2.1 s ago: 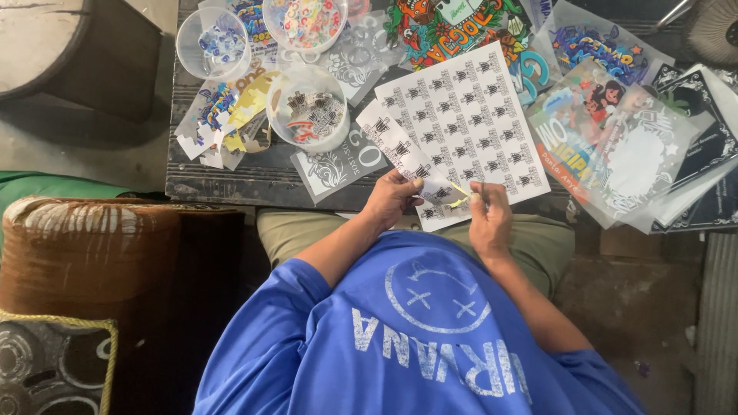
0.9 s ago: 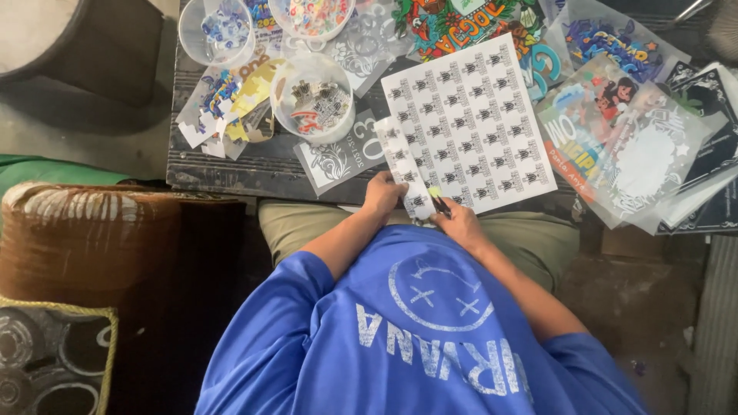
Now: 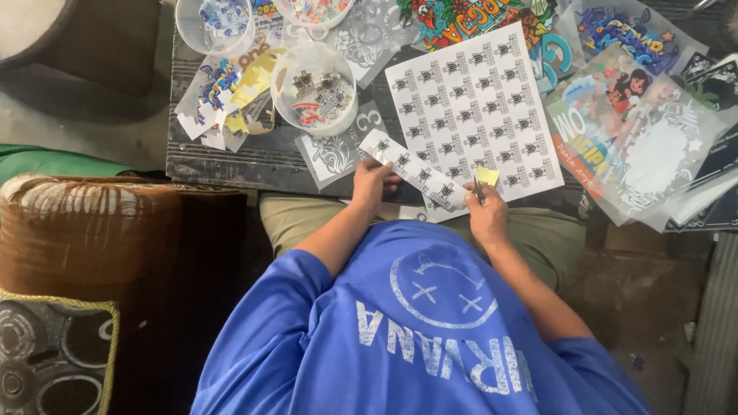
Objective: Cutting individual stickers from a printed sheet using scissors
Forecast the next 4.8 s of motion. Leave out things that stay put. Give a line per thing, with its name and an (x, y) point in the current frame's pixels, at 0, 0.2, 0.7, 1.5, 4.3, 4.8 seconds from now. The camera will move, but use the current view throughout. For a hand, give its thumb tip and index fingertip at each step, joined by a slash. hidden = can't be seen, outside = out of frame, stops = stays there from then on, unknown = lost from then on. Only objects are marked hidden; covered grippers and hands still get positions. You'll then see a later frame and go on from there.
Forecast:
narrow strip of black logo stickers: (413, 168) (414, 167) (410, 155) (382, 133) (487, 154) (479, 156)
white sheet of black logo stickers: (475, 120) (475, 120) (475, 120) (474, 120) (490, 122) (490, 122)
left hand: (391, 164)/(382, 162) (420, 181)/(414, 176) (427, 179)/(426, 176) (395, 167)/(392, 162) unknown
right hand: (468, 198)/(464, 190) (463, 198)/(460, 190) (451, 197)/(449, 189) (471, 197)/(466, 183) (480, 182)/(474, 191) (478, 181)/(475, 199)

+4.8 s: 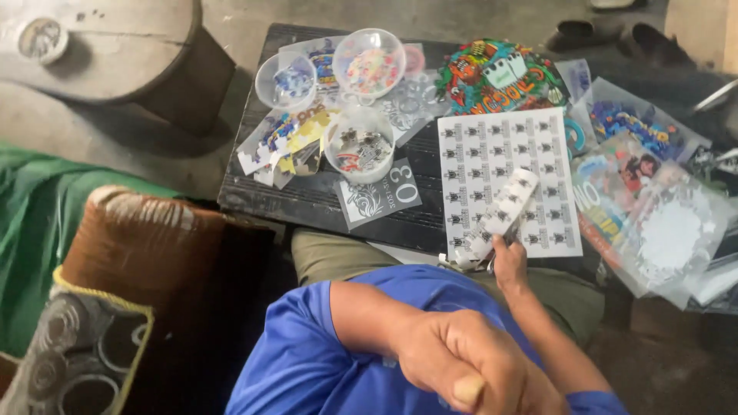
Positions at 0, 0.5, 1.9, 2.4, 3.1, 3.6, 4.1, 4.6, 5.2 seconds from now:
narrow strip of black logo stickers: (498, 214) (506, 199) (479, 185) (450, 205) (425, 203) (452, 205) (473, 200) (437, 210) (409, 199)
small dark scissors: (498, 250) (508, 236) (511, 235) (509, 244) (498, 260) (509, 244) (538, 240) (505, 237) (484, 256)
left hand: (471, 399)/outside outside (470, 232)/(469, 229) (484, 244)/(482, 241) (451, 215)/(457, 217) (427, 196)/(433, 181) (382, 179)/(421, 163) (473, 225)/(468, 242) (440, 195)/(458, 215)
right hand: (497, 237)/(493, 254) (501, 220)/(495, 233) (490, 229)/(488, 230) (494, 238)/(490, 246) (486, 246)/(477, 254) (496, 227)/(494, 244) (513, 221)/(511, 242) (480, 229)/(478, 245) (491, 250)/(467, 251)

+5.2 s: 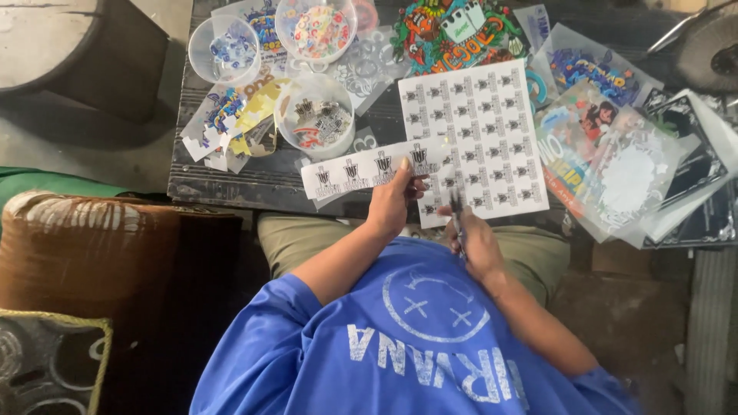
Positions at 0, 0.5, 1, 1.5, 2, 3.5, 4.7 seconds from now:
narrow strip of black logo stickers: (375, 168) (387, 174) (398, 175) (402, 175) (402, 177) (403, 180) (408, 184)
small dark scissors: (457, 219) (454, 211) (456, 209) (463, 211) (458, 206) (461, 205) (467, 203)
left hand: (406, 160)/(427, 180) (421, 164)/(441, 184) (433, 174)/(441, 201) (438, 176)/(448, 196) (437, 176)/(449, 192) (435, 181)/(437, 194) (440, 180)/(450, 201)
right hand: (463, 212)/(439, 216) (461, 204)/(439, 227) (464, 202)/(441, 215) (473, 199)/(449, 226) (465, 203)/(447, 218) (469, 203)/(447, 211) (475, 199)/(450, 205)

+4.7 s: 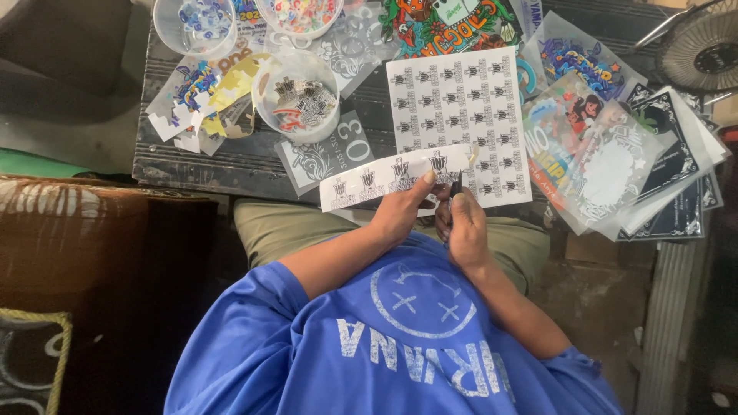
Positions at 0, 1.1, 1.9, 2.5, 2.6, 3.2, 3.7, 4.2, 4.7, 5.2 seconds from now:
narrow strip of black logo stickers: (394, 175) (390, 166) (390, 170) (397, 180) (400, 182) (404, 184) (401, 181) (390, 152) (390, 144) (396, 131)
left hand: (428, 173)/(437, 194) (415, 189)/(430, 182) (419, 188)/(428, 182) (435, 173)/(438, 193) (436, 172)/(439, 195) (449, 166)/(446, 199) (444, 171)/(441, 200) (427, 172)/(423, 193) (430, 167)/(431, 194) (426, 163)/(421, 185)
right hand: (463, 193)/(436, 198) (457, 202)/(434, 210) (459, 198)/(434, 208) (466, 194)/(437, 197) (467, 193)/(438, 197) (469, 190)/(442, 198) (470, 192)/(442, 195) (456, 201)/(435, 210) (452, 202)/(432, 212) (448, 204)/(428, 214)

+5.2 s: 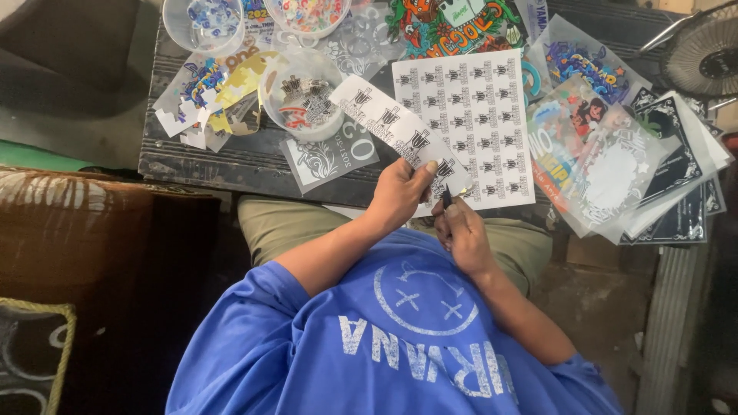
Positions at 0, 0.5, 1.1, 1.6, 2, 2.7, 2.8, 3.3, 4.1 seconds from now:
narrow strip of black logo stickers: (402, 130) (404, 131) (411, 129) (402, 148) (399, 149) (407, 130) (410, 127) stops
left hand: (431, 163)/(426, 184) (432, 163)/(426, 186) (432, 165)/(423, 185) (434, 169)/(434, 198) (437, 170)/(438, 199) (435, 173)/(418, 203) (434, 177)/(415, 203) stops

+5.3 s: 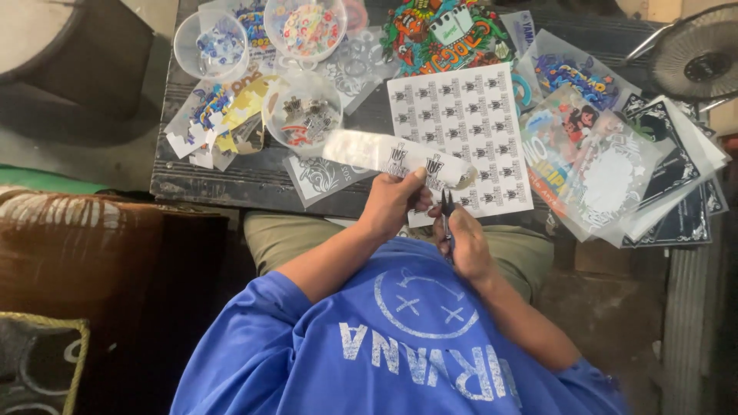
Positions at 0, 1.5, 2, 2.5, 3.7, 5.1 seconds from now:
narrow strip of black logo stickers: (398, 157) (394, 160) (408, 164) (411, 164) (413, 175) (416, 180)
left hand: (426, 170)/(429, 193) (421, 171)/(425, 195) (431, 179)/(432, 202) (434, 181)/(434, 200) (443, 180)/(451, 201) (442, 187)/(450, 204)
right hand: (458, 207)/(431, 219) (452, 208)/(428, 218) (457, 206)/(434, 215) (456, 206)/(432, 217) (466, 200)/(443, 206) (468, 201)/(446, 208)

